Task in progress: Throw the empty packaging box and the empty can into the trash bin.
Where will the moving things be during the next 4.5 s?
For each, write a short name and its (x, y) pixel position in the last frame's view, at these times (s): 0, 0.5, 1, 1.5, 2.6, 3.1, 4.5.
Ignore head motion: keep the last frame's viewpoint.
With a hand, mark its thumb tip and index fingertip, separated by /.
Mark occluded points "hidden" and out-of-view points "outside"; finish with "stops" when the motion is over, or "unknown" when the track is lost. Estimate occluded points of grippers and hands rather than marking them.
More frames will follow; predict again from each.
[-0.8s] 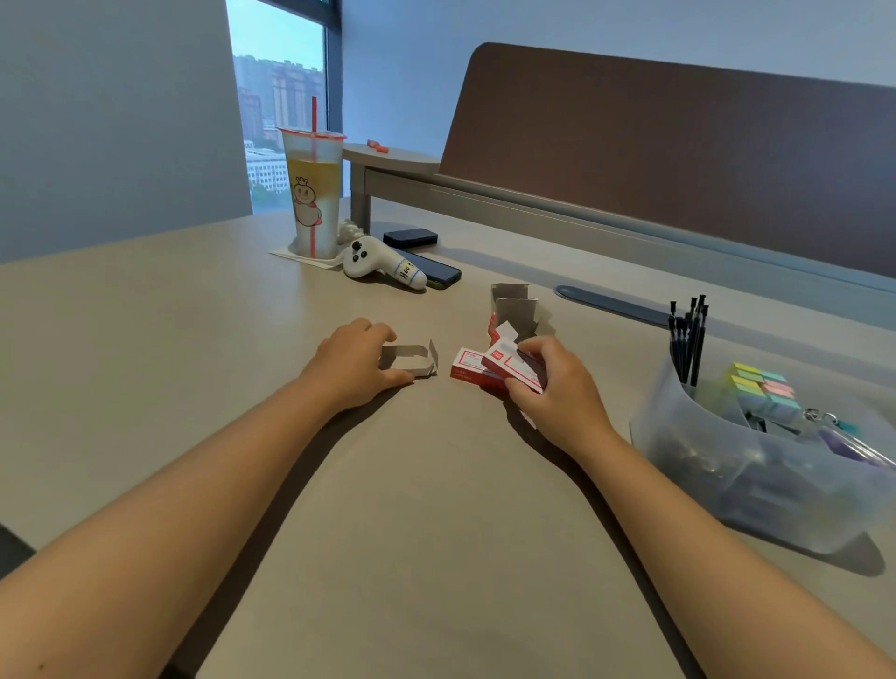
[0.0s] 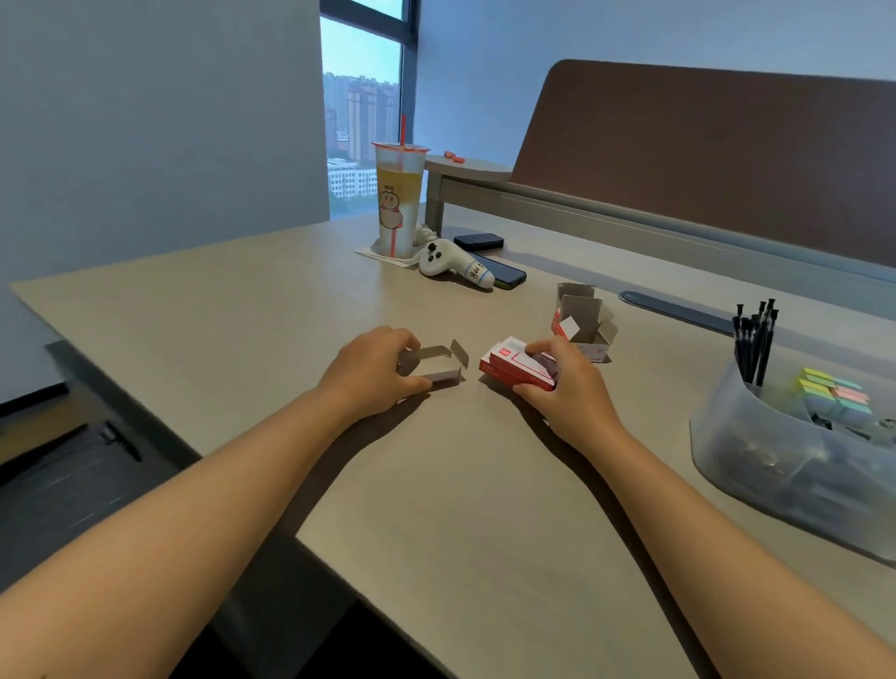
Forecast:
small gray cardboard tray: (435, 364) outside outside outside hidden hidden hidden
flat red and white packaging boxes: (517, 365) (122, 475) (8, 640) outside hidden hidden hidden
open red and white carton: (584, 332) (584, 332) (584, 332) (584, 332) (584, 332) (584, 332) (633, 345)
open red and white carton: (574, 298) (574, 298) (574, 298) (574, 298) (574, 298) (574, 298) (577, 317)
left hand: (432, 372)/(420, 340) outside outside outside (116, 442)/(115, 383) (434, 371)/(423, 340) (573, 340)/(554, 290)
right hand: (510, 377)/(523, 341) (161, 476)/(169, 409) (18, 657)/(10, 612) outside/(73, 657) (254, 438)/(267, 384) (549, 354)/(586, 319) (614, 351)/(645, 337)

